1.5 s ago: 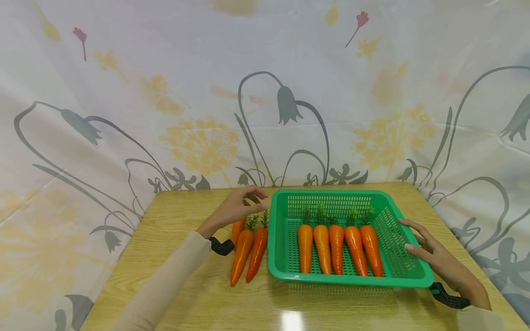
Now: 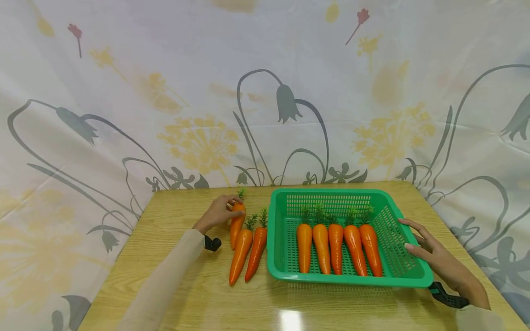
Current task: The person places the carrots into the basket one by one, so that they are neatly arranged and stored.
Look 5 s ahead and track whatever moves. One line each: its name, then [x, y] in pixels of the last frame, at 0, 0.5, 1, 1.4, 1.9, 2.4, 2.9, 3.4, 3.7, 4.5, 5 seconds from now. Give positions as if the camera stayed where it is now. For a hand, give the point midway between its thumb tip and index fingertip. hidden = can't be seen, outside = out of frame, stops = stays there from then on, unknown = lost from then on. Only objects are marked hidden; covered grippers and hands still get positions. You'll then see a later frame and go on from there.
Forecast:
orange toy carrot: [237, 225] [236, 225] [233, 225] [232, 224] [231, 224] [232, 223] [238, 221] [244, 221] [248, 219] [269, 218] [286, 219]
left hand: [247, 208] [248, 208] [244, 206] [242, 206] [241, 205] [242, 201] [247, 201] [252, 200] [255, 198] [276, 196] [295, 197]

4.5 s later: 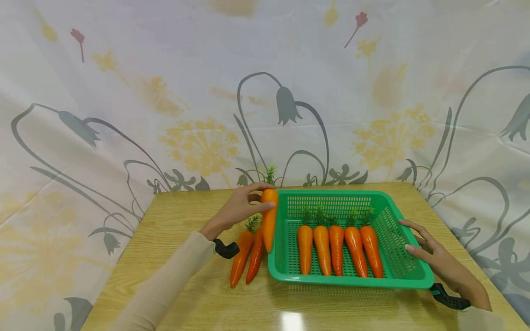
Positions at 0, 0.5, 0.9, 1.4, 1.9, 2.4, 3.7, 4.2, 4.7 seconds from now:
orange toy carrot: [269, 219] [287, 220] [301, 224] [321, 228] [338, 234] [356, 241] [384, 248] stops
left hand: [277, 197] [295, 198] [309, 202] [328, 208] [346, 214] [364, 221] [381, 227] [363, 212] [332, 204]

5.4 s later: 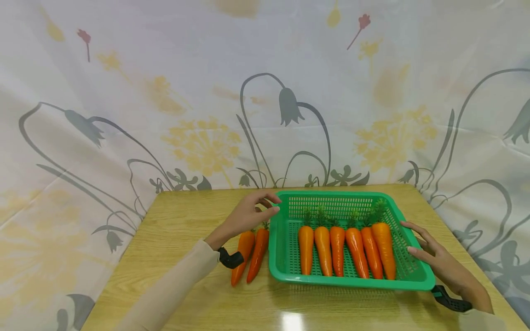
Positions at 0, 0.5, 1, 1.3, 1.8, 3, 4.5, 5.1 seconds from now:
orange toy carrot: [243, 255] [243, 255] [243, 255] [242, 254] [242, 255] [236, 251] [241, 259] [241, 242]
left hand: [281, 206] [262, 215] [254, 229] [255, 235] [256, 237] [248, 229] [252, 237] [249, 220]

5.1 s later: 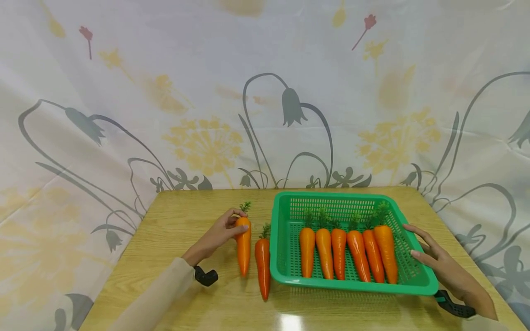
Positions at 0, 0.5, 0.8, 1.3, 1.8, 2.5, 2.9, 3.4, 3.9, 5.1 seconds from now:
orange toy carrot: [243, 245] [248, 238] [253, 234] [265, 229] [276, 226] [292, 226] [301, 226] [315, 227] [335, 230] [368, 246]
left hand: [250, 221] [254, 215] [259, 210] [271, 206] [282, 204] [297, 203] [306, 203] [320, 204] [340, 206] [373, 226]

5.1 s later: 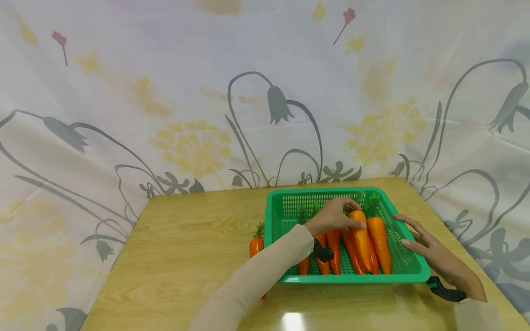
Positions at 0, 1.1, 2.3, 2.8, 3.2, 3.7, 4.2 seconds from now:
red-orange toy carrot: [257, 247] [257, 247] [257, 247] [257, 247] [257, 247] [253, 266] [246, 263]
left hand: [364, 219] [351, 212] [287, 209] [265, 218] [259, 232] [264, 246] [263, 247]

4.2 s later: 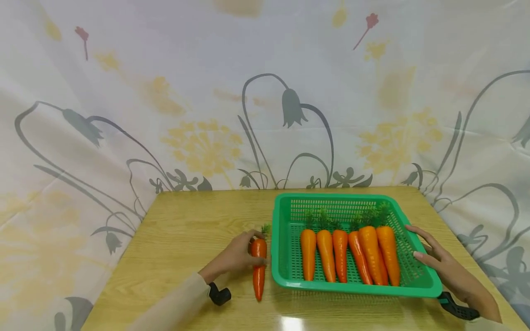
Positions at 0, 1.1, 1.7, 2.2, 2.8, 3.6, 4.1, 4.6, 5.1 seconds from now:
red-orange toy carrot: [258, 268] [243, 256] [239, 254] [240, 251] [245, 244] [256, 240] [266, 239] [277, 239] [289, 239]
left hand: [269, 249] [253, 235] [247, 228] [248, 226] [252, 219] [263, 214] [272, 212] [283, 213] [295, 211]

